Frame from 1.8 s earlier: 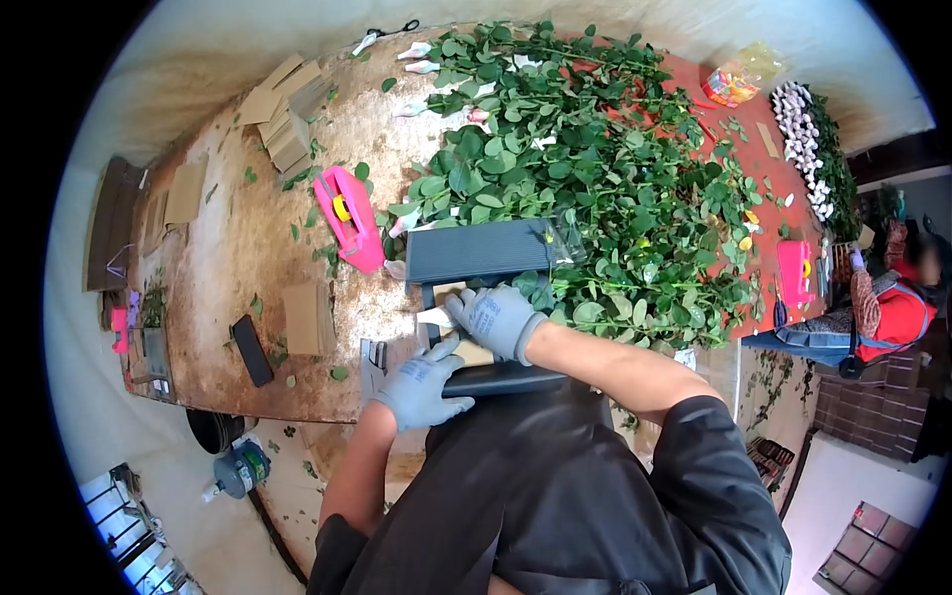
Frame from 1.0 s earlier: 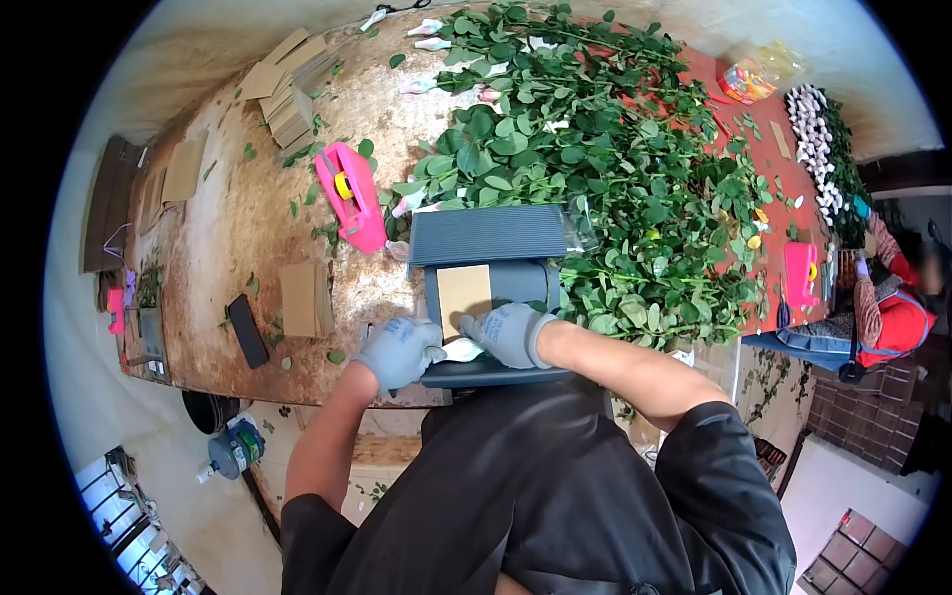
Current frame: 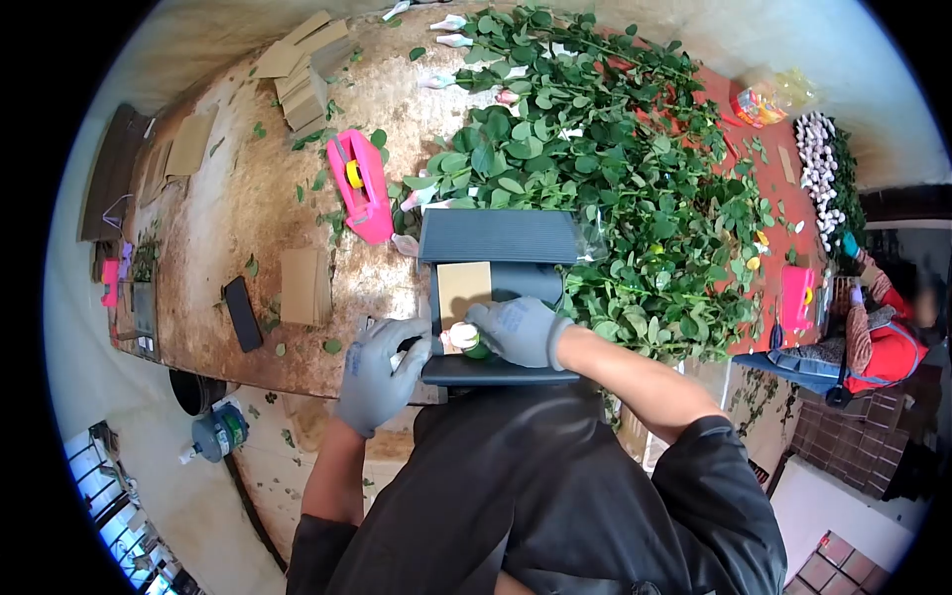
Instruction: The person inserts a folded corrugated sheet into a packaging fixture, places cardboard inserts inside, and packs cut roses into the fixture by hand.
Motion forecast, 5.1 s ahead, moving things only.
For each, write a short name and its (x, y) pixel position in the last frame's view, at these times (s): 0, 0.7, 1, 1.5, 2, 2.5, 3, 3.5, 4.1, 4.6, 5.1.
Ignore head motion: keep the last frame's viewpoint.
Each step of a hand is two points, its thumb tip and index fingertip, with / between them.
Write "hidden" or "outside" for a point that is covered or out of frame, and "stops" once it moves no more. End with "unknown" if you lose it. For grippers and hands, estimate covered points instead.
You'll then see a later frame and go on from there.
pink rose with leafy stem: (463, 338) (519, 281) (533, 293) (532, 298) (530, 294) (523, 291) (525, 291) (526, 288) (530, 294) (545, 309) (556, 317)
left hand: (425, 348)/(425, 332) (540, 305)/(542, 290) (537, 318)/(545, 297) (533, 328)/(537, 310) (532, 316)/(539, 294) (531, 314)/(538, 294) (528, 319)/(534, 308) (525, 317)/(530, 302) (547, 320)/(551, 307) (546, 329)/(552, 303) (547, 329)/(552, 315)
right hand: (488, 333)/(472, 317) (564, 307)/(565, 285) (554, 324)/(571, 287) (568, 316)/(574, 303) (574, 315)/(577, 301) (567, 319)/(577, 313) (551, 322)/(571, 306) (553, 320)/(563, 309) (637, 289)/(633, 281) (571, 345)/(595, 328) (562, 345)/(575, 332)

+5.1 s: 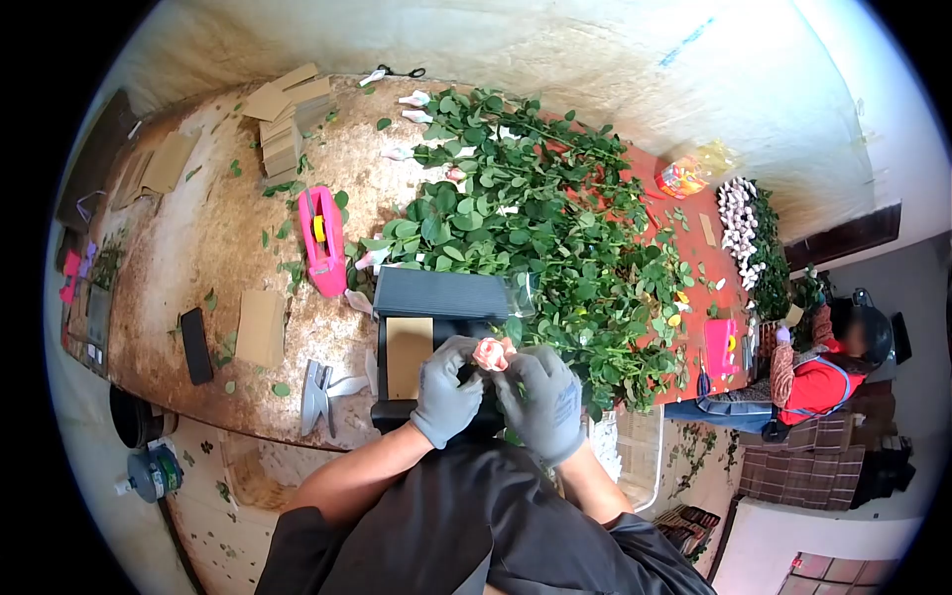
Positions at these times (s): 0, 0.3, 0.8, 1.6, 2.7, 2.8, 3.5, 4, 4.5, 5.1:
pink rose with leafy stem: (492, 354) (490, 350) (478, 346) (490, 345) (501, 376) (504, 377) (502, 376) (506, 374) (499, 368) (496, 363)
left hand: (485, 368)/(489, 354) (479, 372)/(488, 352) (478, 367)/(491, 348) (486, 369)/(494, 342) (481, 387)/(506, 370) (484, 387)/(505, 369) (493, 378)/(510, 361) (501, 381)/(517, 359) (490, 380)/(508, 363) (494, 378)/(502, 367)
right hand: (499, 376)/(509, 363) (500, 369)/(506, 357) (528, 360)/(530, 357) (487, 371)/(507, 351) (529, 393)/(551, 361) (523, 400)/(544, 363) (531, 379)/(537, 365) (529, 388)/(536, 365) (521, 387)/(530, 360) (531, 387)/(535, 374)

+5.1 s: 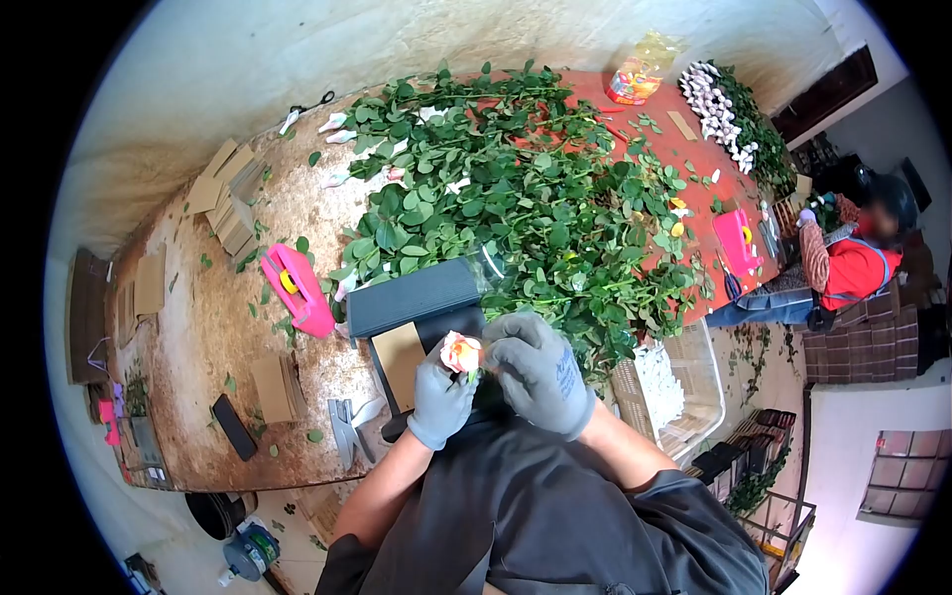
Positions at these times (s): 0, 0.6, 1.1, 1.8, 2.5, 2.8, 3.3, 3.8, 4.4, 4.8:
pink rose with leafy stem: (461, 353) (469, 362) (470, 363) (478, 376) (486, 372) (482, 370) (477, 371) (479, 374) (464, 359) (438, 347)
left hand: (472, 365)/(477, 351) (472, 375)/(479, 352) (477, 374)/(480, 360) (482, 379)/(485, 364) (484, 381)/(491, 362) (483, 378)/(493, 353) (487, 373)/(491, 355) (488, 376)/(491, 358) (478, 370)/(474, 372) (456, 365)/(453, 358)
right hand: (500, 368)/(494, 354) (492, 375)/(486, 347) (496, 366)/(493, 352) (496, 357)/(498, 356) (526, 393)/(515, 379) (495, 387)/(497, 365) (496, 374)/(491, 363) (489, 371)/(493, 358) (555, 332)/(545, 321) (507, 370)/(500, 344)

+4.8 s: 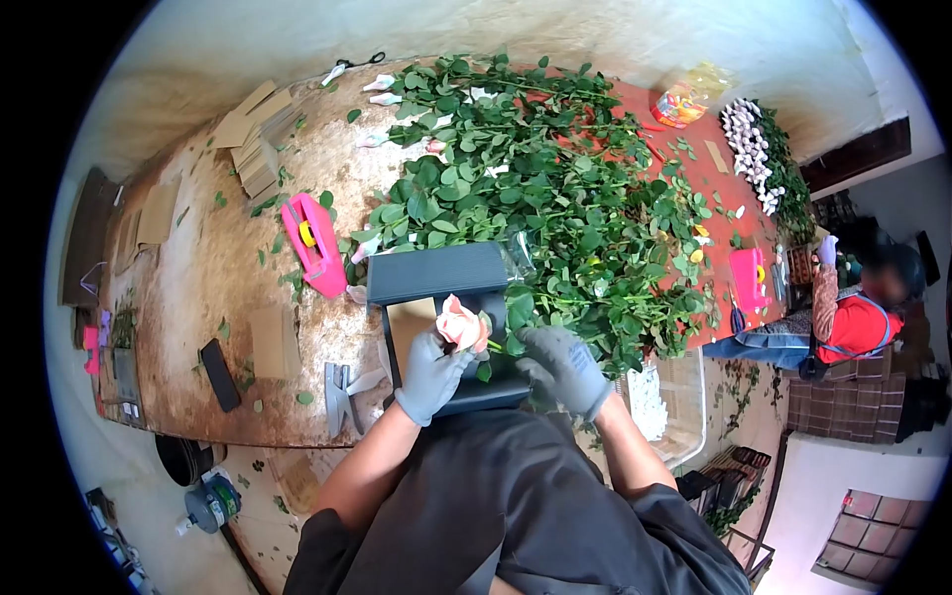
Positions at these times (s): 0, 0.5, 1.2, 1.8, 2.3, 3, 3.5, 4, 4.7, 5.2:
pink rose with leafy stem: (463, 327) (504, 272) (413, 365) (419, 371) (418, 374) (416, 367) (420, 371) stops
leafy rose in white sleeve: hidden (374, 139) (374, 139) (374, 139) (374, 139) (374, 139) (385, 135) (398, 189) stops
left hand: (480, 349)/(478, 342) (373, 362)/(372, 351) (391, 367)/(397, 357) (374, 371)/(376, 356) (375, 385)/(372, 363) (431, 396)/(441, 375) (428, 408)/(440, 378) (427, 414)/(438, 377) (423, 412)/(437, 378) (432, 418)/(434, 382)
right hand: (527, 362)/(524, 335) (546, 338)/(540, 324) (502, 360)/(486, 349) (499, 356)/(491, 347) (439, 374)/(433, 363) (444, 378)/(420, 370) (451, 160)/(446, 156) (497, 229)/(495, 226) (469, 142)/(468, 140) (483, 120)/(482, 113)

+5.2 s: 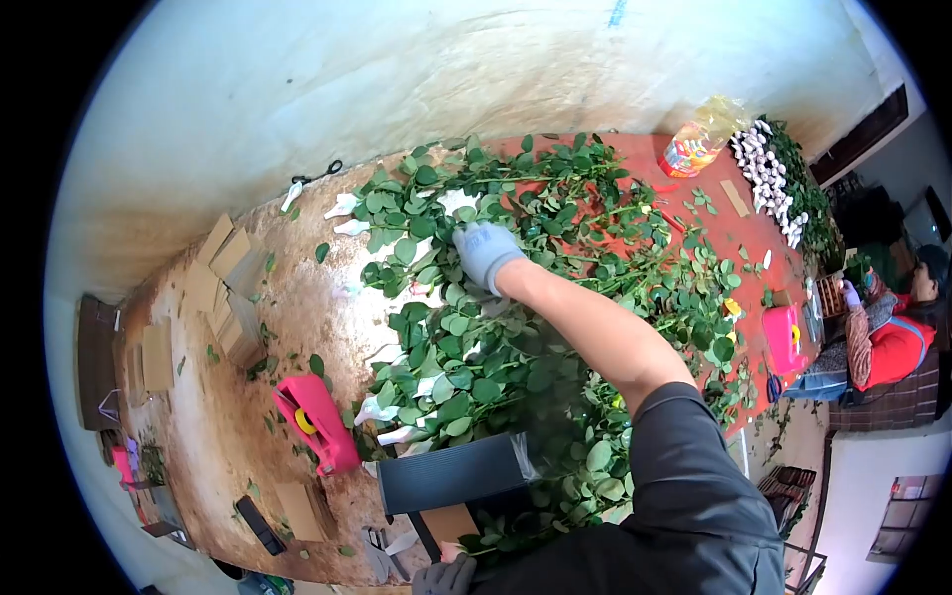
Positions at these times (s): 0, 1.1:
leafy rose in white sleeve: (421, 250) (435, 559)
right hand: (467, 254)/(464, 241) (578, 520)/(577, 509)

